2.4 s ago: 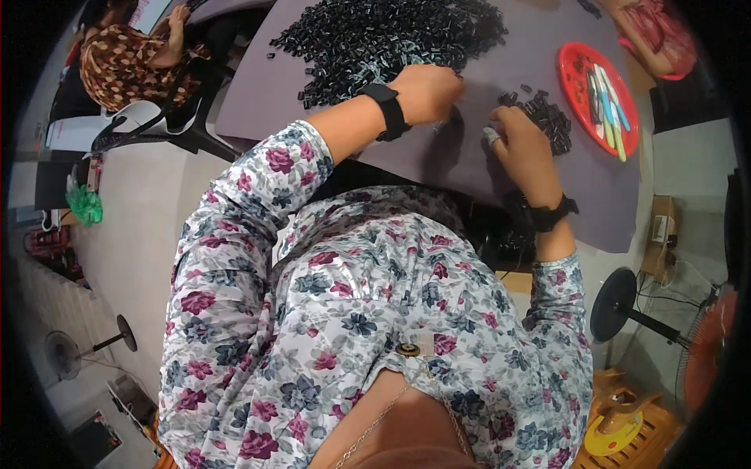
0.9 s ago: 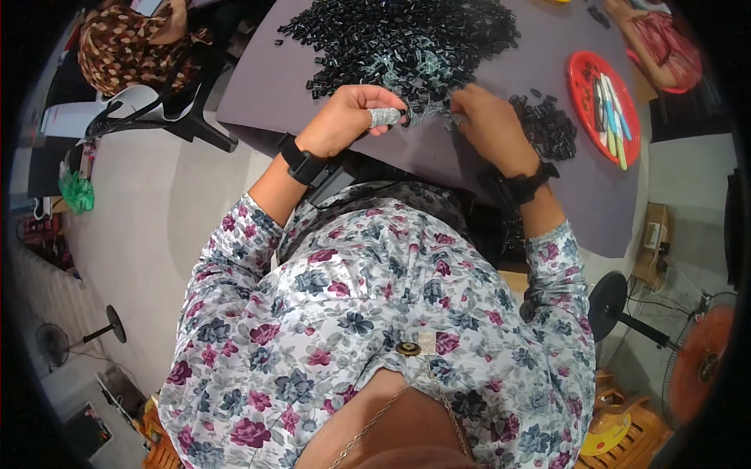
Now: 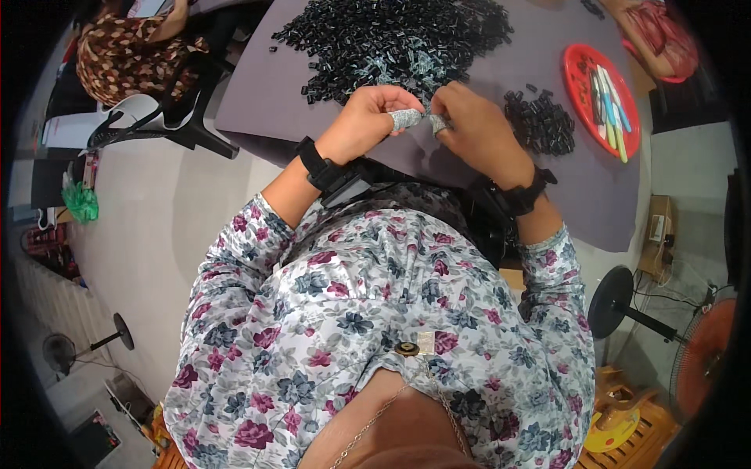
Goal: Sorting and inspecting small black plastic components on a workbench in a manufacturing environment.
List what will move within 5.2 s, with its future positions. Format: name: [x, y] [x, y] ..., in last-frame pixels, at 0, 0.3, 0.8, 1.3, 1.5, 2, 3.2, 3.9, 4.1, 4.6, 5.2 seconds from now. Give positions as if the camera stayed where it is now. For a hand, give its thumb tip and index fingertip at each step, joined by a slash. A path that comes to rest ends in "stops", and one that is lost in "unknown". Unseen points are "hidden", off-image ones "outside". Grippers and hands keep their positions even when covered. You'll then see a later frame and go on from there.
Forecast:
small black plastic component: [424, 114] [425, 115] [422, 113] [425, 109] [425, 109] [420, 104] [392, 96] [389, 103] [397, 106] [414, 114] [413, 112]
left hand: [404, 119]/[421, 113] [411, 120]/[421, 114] [409, 114]/[420, 110] [410, 111]/[421, 107] [411, 111]/[421, 107] [403, 100]/[415, 98] [379, 94]/[387, 89] [377, 101]/[384, 97] [385, 107]/[393, 102] [398, 117]/[409, 110] [396, 114]/[407, 106]
right hand: [438, 126]/[441, 111] [440, 129]/[442, 111] [436, 125]/[440, 111] [436, 121]/[436, 108] [435, 121]/[432, 106] [442, 108]/[436, 99] [426, 112]/[415, 101] [421, 122]/[411, 105] [431, 115]/[422, 100] [434, 116]/[424, 106] [431, 124]/[424, 115]

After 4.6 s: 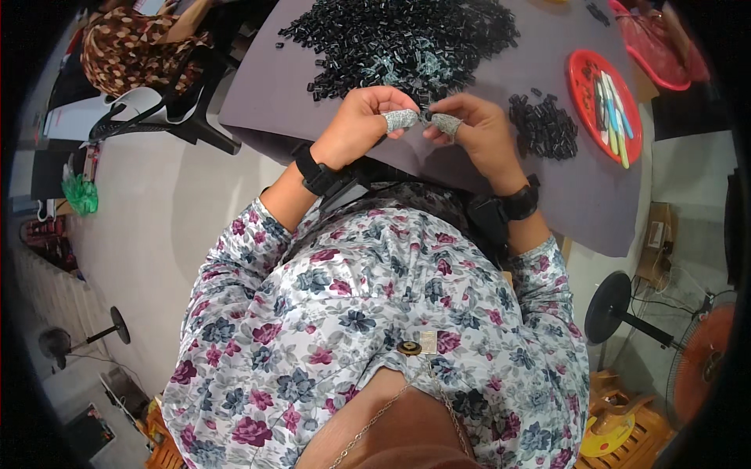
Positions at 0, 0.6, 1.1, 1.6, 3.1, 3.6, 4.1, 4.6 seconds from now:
small black plastic component: [420, 115] [419, 113] [424, 114] [426, 121] [424, 125] [424, 127] [427, 146] [423, 152]
left hand: [405, 118]/[416, 112] [403, 114]/[414, 108] [408, 116]/[418, 110] [406, 126]/[424, 117] [413, 130]/[428, 116] [412, 127]/[425, 104] [416, 141]/[432, 115] [411, 148]/[432, 125]
right hand: [441, 118]/[431, 108] [437, 125]/[430, 116] [438, 116]/[433, 107] [443, 129]/[434, 120] [436, 136]/[430, 129] [437, 141]/[425, 122] [425, 154]/[415, 137] [431, 162]/[412, 144]

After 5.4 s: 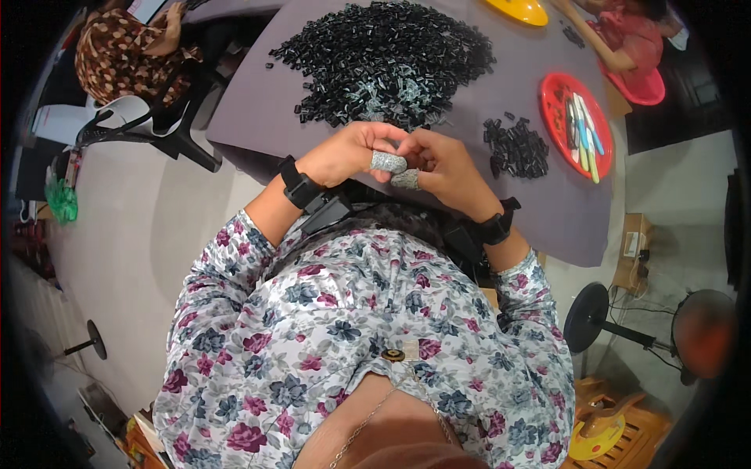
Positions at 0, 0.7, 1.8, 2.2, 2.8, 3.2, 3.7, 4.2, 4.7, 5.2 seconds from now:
left hand: [396, 161]/[411, 143] [398, 182]/[419, 158] [384, 132]/[398, 121] [347, 124]/[366, 107] [357, 119]/[377, 108] [371, 119]/[387, 110] [366, 118]/[383, 110] [374, 121]/[389, 114] [383, 118]/[399, 106] [391, 121]/[404, 116]
right hand: [405, 175]/[401, 156] [403, 196]/[410, 183] [456, 125]/[454, 115] [432, 121]/[430, 113] [456, 145]/[444, 130] [447, 159]/[436, 144] [444, 160]/[436, 148] [446, 157]/[437, 146] [442, 154]/[433, 142] [421, 141]/[413, 128]

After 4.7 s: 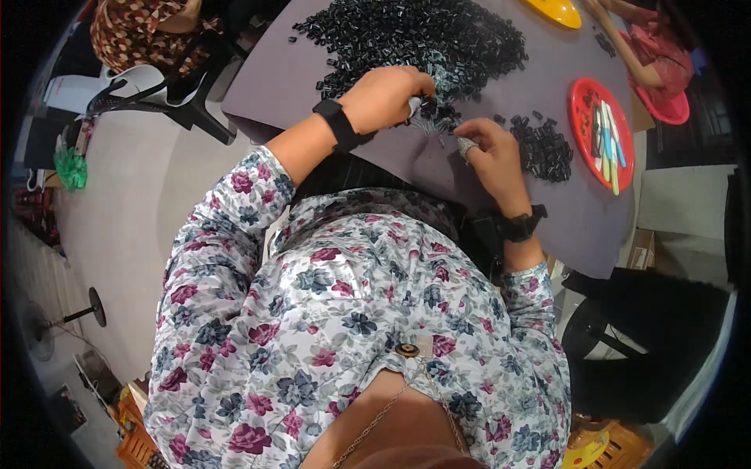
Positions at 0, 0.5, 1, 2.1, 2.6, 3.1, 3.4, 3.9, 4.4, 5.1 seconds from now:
small black plastic component: hidden [435, 112] hidden [404, 120] [425, 126] [429, 126] [418, 123] [390, 104] [399, 114] [423, 129]
left hand: [410, 101]/[428, 91] [420, 104]/[433, 101] [394, 81]/[408, 71] [380, 121]/[398, 111] [415, 129]/[422, 124] [413, 132]/[426, 129] [407, 125]/[417, 121] [376, 105]/[384, 99] [387, 114]/[398, 109] [410, 129]/[420, 123]
right hand: [467, 145]/[459, 132] [449, 129]/[442, 114] [444, 136]/[438, 124] [436, 144]/[428, 132] [438, 137]/[429, 117] [437, 139]/[430, 117] [432, 131]/[421, 105] [419, 128]/[407, 114] [431, 126]/[428, 109] [435, 137]/[430, 128]

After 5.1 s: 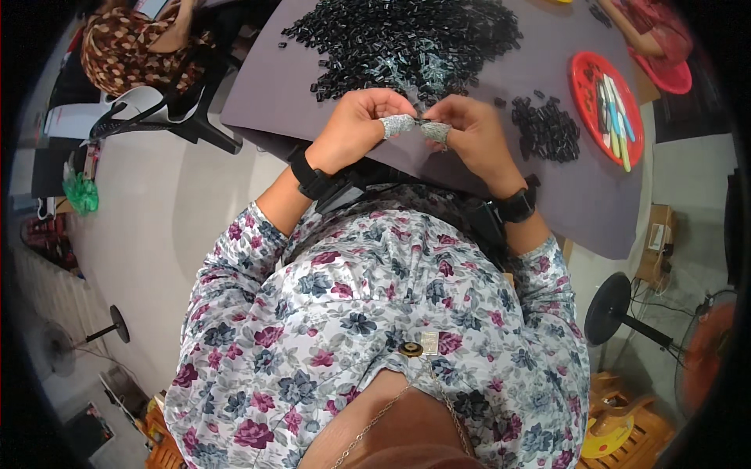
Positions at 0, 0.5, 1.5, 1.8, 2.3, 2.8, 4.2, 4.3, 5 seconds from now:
small black plastic component: [419, 122] [421, 137] [427, 148] hidden hidden hidden hidden hidden hidden
left hand: [406, 123]/[415, 116] [404, 136]/[421, 118] [413, 140]/[427, 118] [414, 153]/[432, 127] [425, 163]/[446, 139] [433, 160]/[450, 140] [440, 95]/[454, 92] [435, 94]/[451, 90] [430, 94]/[450, 90]
right hand: [433, 128]/[426, 120] [437, 146]/[427, 135] [430, 155]/[424, 130] [429, 164]/[429, 147] [430, 175]/[437, 159] [428, 174]/[441, 160] [488, 112]/[485, 99] [484, 109]/[480, 97] [471, 112]/[465, 95]

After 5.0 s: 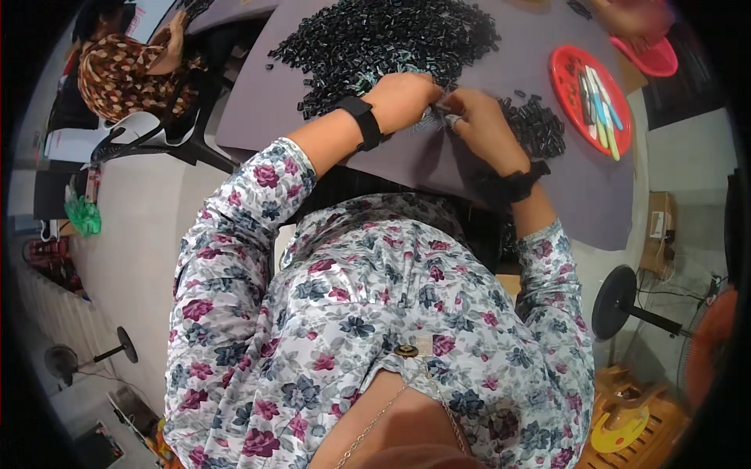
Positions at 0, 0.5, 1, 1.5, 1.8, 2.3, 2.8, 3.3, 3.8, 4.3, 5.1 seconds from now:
small black plastic component: hidden hidden [395, 108] [396, 122] [395, 123] [397, 127] [402, 120] [407, 119] [410, 118] [388, 105] [361, 112]
left hand: [415, 104]/[435, 98] [380, 102]/[392, 101] [370, 113]/[388, 104] [383, 121]/[390, 117] [381, 121]/[391, 115] [383, 125]/[393, 120] [387, 115]/[399, 114] [394, 116]/[401, 118] [401, 116]/[408, 117] [378, 104]/[384, 104] [348, 109]/[355, 110]
right hand: [457, 118]/[450, 102] [435, 114]/[424, 98] [444, 129]/[435, 116] [444, 129]/[440, 120] [441, 133]/[439, 124] [435, 138]/[429, 124] [425, 132]/[421, 126] [421, 124]/[418, 117] [424, 122]/[418, 112] [409, 108]/[394, 97] [385, 136]/[378, 122]

